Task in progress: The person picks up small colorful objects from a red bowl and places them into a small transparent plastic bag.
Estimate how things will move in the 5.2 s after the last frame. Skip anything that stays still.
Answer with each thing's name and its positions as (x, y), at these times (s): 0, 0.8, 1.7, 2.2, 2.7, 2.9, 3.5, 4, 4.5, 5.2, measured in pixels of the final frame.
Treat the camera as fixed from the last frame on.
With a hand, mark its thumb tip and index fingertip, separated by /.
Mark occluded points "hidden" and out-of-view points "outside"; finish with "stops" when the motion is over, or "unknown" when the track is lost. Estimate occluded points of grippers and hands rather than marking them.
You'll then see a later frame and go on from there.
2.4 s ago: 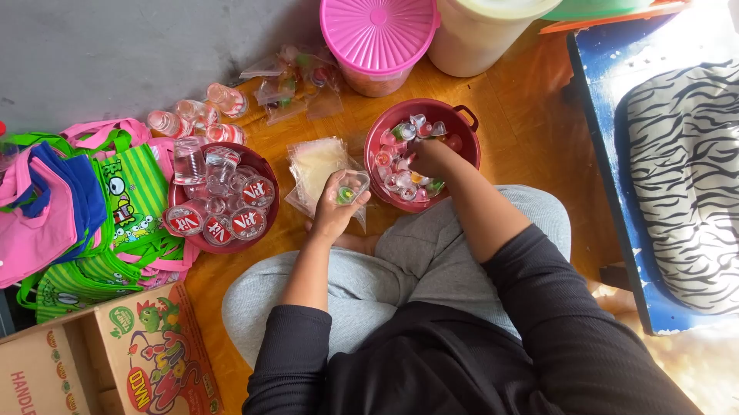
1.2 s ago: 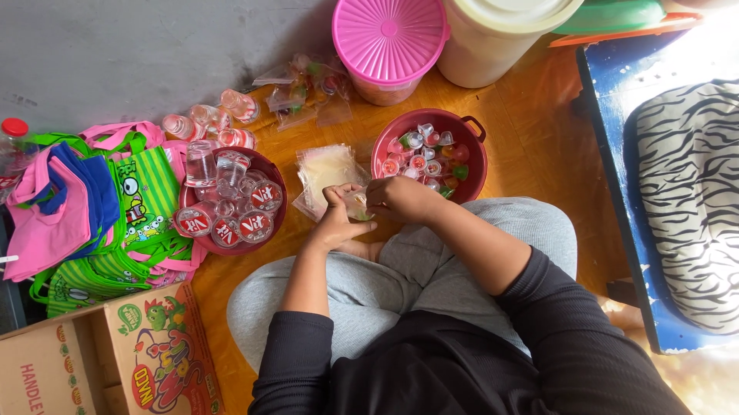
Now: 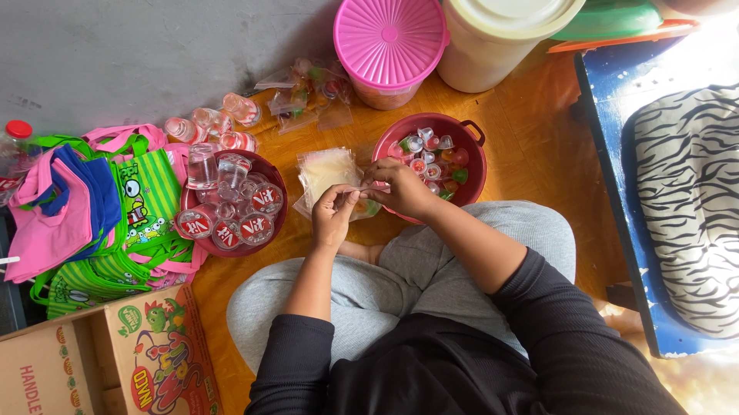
small clear zip bag: (363, 202) (361, 203) (353, 201) (329, 120) (328, 103) stops
small clear zip bag: hidden hidden hidden hidden hidden hidden (334, 197) (335, 198) (376, 115) (364, 168)
left hand: (356, 191)/(355, 188) (358, 192)/(359, 191) (335, 194)/(335, 192) (262, 184)/(258, 183) (265, 178)/(262, 178) (303, 186)/(300, 184) (313, 204)/(318, 187) (328, 200)/(324, 192) (330, 204)/(319, 199) (323, 198)/(324, 189)
right hand: (360, 195)/(365, 189) (360, 194)/(365, 191) (381, 185)/(393, 181) (345, 110)/(342, 100) (331, 223)/(334, 207) (336, 209)/(338, 208) (326, 210)/(332, 202) (341, 186)/(338, 190) (409, 120)/(402, 126) (367, 187)/(373, 171)

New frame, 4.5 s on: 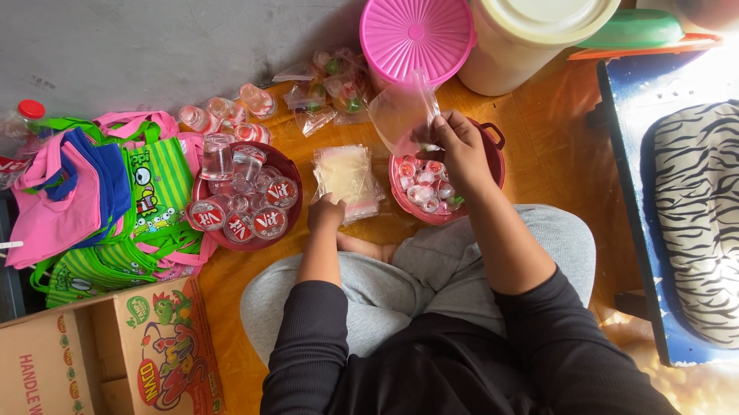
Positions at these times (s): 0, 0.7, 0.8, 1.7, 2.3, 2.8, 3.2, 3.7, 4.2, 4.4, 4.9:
small clear zip bag: (404, 112) (388, 165) (378, 193) (380, 206) (383, 243) (371, 214) stops
purple jelly cup: hidden hidden hidden hidden hidden hidden hidden hidden (431, 204) (431, 204) (413, 200)
left hand: (342, 200)/(331, 196) (345, 193)/(346, 184) (352, 208)/(354, 207) (332, 225)/(347, 194) (398, 248)/(403, 230) (393, 223)/(370, 190) (395, 221)/(377, 195) (389, 218)/(365, 185) (399, 219)/(378, 188) (394, 217)/(377, 191) (385, 212)/(370, 187)
right hand: (438, 118)/(430, 124) (391, 184)/(396, 168) (390, 197)/(410, 195) (406, 202)/(407, 192) (407, 222)/(397, 209) (410, 198)/(420, 186) (401, 167)/(395, 148) (409, 197)/(417, 190) (415, 150)/(403, 139) (437, 171)/(438, 170) (413, 208)/(423, 203)

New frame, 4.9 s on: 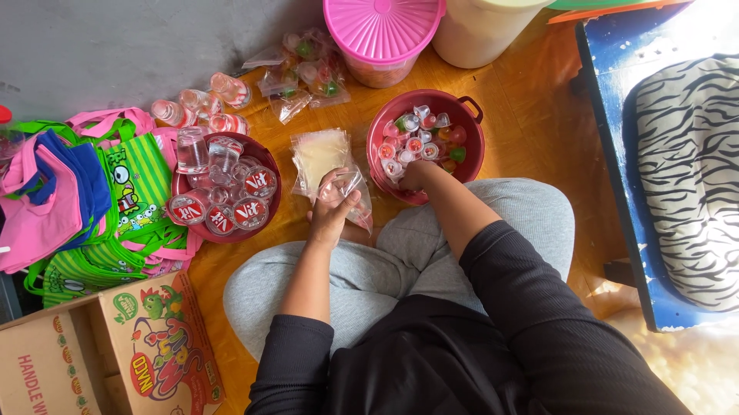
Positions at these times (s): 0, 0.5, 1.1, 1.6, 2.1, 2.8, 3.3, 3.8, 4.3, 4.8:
purple jelly cup: (392, 180) (363, 175) (358, 218) (356, 214) hidden hidden hidden hidden hidden hidden
green jelly cup: hidden hidden hidden (393, 148) (350, 204) (344, 203) (342, 199) (335, 207) (343, 207) (348, 204)
left hand: (361, 194)/(346, 169) (382, 204)/(360, 173) (365, 201)/(351, 178) (351, 193)/(339, 174) (358, 205)/(344, 181) (376, 211)/(354, 193) (334, 185)/(336, 178) (318, 185)/(319, 181) (329, 187)/(329, 183) (341, 189)/(341, 186)
right hand: (400, 189)/(411, 184) (370, 171)/(357, 145) (426, 149)/(430, 151) (385, 161)/(384, 144) (351, 205)/(344, 190) (359, 179)/(360, 146) (363, 170)/(365, 163) (357, 185)/(353, 161) (353, 184)/(356, 180) (347, 188)/(352, 187)

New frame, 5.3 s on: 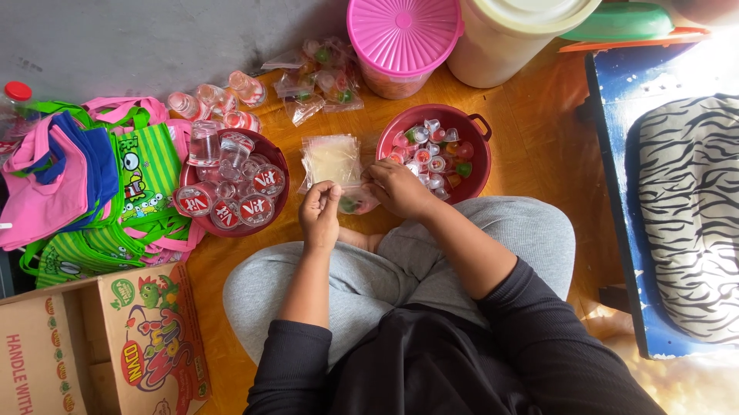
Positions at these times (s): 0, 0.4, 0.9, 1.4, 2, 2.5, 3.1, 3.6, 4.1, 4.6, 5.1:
small clear zip bag: (357, 198) (360, 200) (309, 41) (319, 53) stops
small clear zip bag: hidden hidden hidden (330, 169) (350, 188) (364, 185) (369, 174) (381, 200) (364, 182) stops
green jelly cup: (348, 204) (355, 208) (303, 42) (311, 49) stops
left hand: (335, 187)/(337, 187) (331, 194)/(331, 193) (262, 184)/(265, 182) (262, 178)/(262, 179) (356, 192)/(359, 186) (354, 198)/(353, 207) (351, 196)/(356, 199) (357, 199)/(340, 169) (352, 194)/(332, 188) (334, 184)/(337, 178) (334, 179)/(336, 185)
right hand: (369, 186)/(370, 183) (377, 182)/(383, 183) (321, 82)/(315, 67) (330, 191)/(332, 191) (360, 205)/(357, 203) (388, 185)/(390, 182) (387, 178)/(386, 173) (393, 209)/(387, 198) (394, 161)/(406, 159) (395, 159)/(395, 163) (390, 157)/(392, 162)

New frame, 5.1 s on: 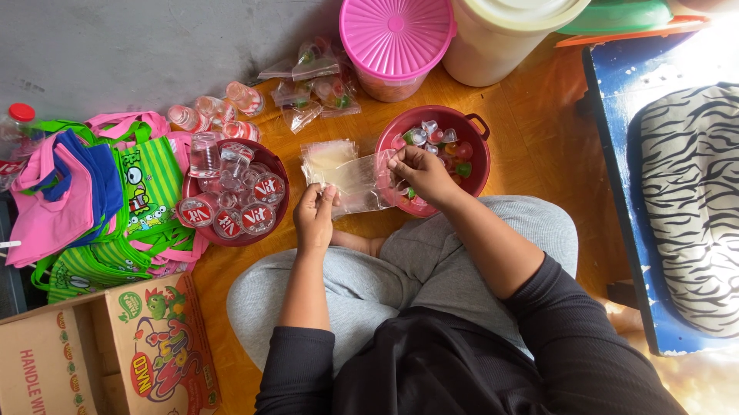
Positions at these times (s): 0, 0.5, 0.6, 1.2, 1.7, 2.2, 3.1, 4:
small clear zip bag: (360, 184) (363, 186) (363, 186) (364, 196) (370, 198) (362, 204) (357, 197) (360, 204)
pink jelly cup: hidden hidden hidden hidden hidden (401, 162) (376, 166) (354, 213)
left hand: (333, 186)/(335, 192) (339, 192)/(340, 188) (339, 189)/(336, 197) (339, 192)/(337, 202) (314, 222)/(349, 179) (381, 221)/(369, 203) (379, 216)/(354, 180) (380, 218)/(358, 183)
right hand: (388, 162)/(390, 167) (389, 167)/(390, 171) (388, 165)/(388, 168) (382, 180)/(384, 180) (392, 190)/(379, 168) (398, 158)/(391, 155) (367, 164)/(357, 149) (430, 179)/(427, 176)

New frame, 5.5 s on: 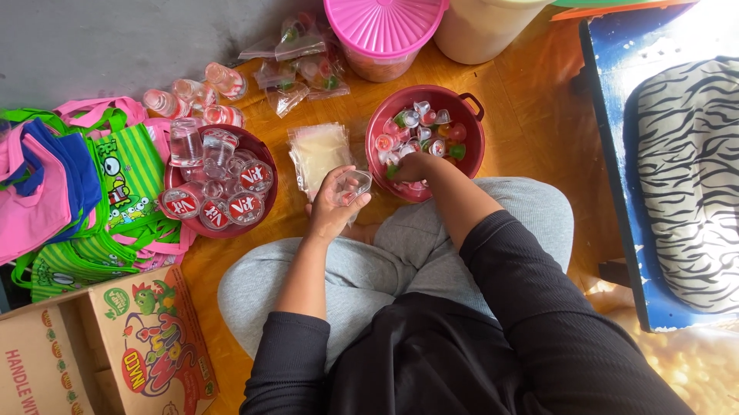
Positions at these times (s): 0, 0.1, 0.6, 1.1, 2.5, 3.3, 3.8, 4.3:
small clear zip bag: (351, 187) (352, 189) (347, 193) (347, 194) (362, 213) (354, 184) stops
green jelly cup: (393, 172) (388, 171) (355, 175) (352, 211) (358, 226) (346, 195) (345, 197) hidden
orange jelly cup: hidden hidden (457, 134) hidden (360, 221) (355, 195) hidden hidden
left hand: (368, 199)/(349, 169) (369, 201)/(350, 170) (376, 200)/(352, 165) (363, 193)/(344, 163) (365, 205)/(353, 179) (343, 176)/(348, 169) (338, 182)/(338, 177) (352, 184)/(352, 181)
right hand: (394, 182)/(403, 176) (386, 172)/(393, 174) (354, 189)/(351, 163) (430, 146)/(441, 135) (370, 203)/(362, 192) (371, 172)/(370, 159) (359, 192)/(357, 174) (357, 189)/(360, 186)

